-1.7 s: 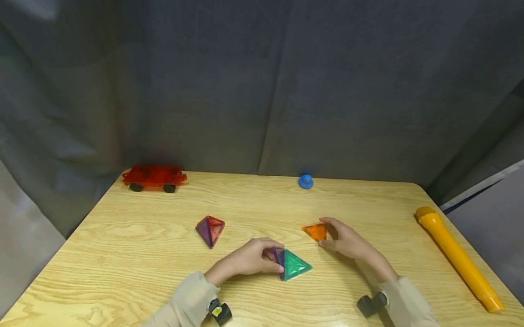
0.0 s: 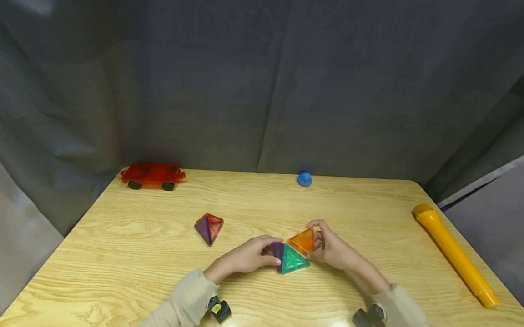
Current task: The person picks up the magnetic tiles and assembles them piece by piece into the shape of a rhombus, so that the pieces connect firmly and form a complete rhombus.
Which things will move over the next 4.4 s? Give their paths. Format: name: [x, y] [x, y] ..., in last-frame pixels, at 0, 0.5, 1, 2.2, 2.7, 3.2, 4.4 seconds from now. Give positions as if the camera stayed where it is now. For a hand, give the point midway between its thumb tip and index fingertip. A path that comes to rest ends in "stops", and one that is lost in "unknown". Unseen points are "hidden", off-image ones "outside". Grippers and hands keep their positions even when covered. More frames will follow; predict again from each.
orange triangular magnetic tile: [304, 242] [301, 242] [299, 243] [298, 250] [296, 250] [299, 256] [298, 259]
purple triangular magnetic tile: [277, 252] [277, 250] [278, 250] [285, 248] [286, 247] [288, 247] [296, 244]
left hand: [289, 248] [289, 246] [291, 245] [294, 242] [294, 240] [288, 238] [229, 206]
right hand: [315, 241] [311, 240] [307, 241] [299, 248] [297, 247] [300, 251] [304, 249]

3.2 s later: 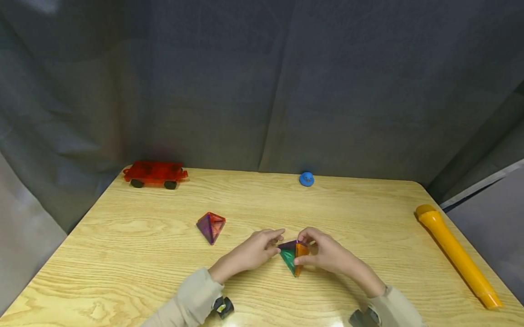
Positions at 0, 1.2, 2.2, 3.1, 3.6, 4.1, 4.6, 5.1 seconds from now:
orange triangular magnetic tile: [300, 255] [299, 258] [298, 259] [292, 248] [291, 239] [289, 237] [288, 237] [285, 235]
green triangular magnetic tile: [289, 258] [290, 255] [290, 254] [285, 244] [284, 235] [282, 234] [282, 234] hidden
purple triangular magnetic tile: [290, 246] [298, 244] [297, 244] [291, 234] [290, 226] [289, 224] stops
red and purple magnetic tile pyramid: [211, 227] [211, 227] [221, 229] [253, 237] [262, 235] [268, 234] stops
left hand: [290, 237] [231, 205] [229, 224] [262, 230] [273, 230] [277, 227] stops
right hand: [302, 250] [305, 249] [306, 252] [301, 242] [300, 233] [298, 231] [297, 230] [293, 225]

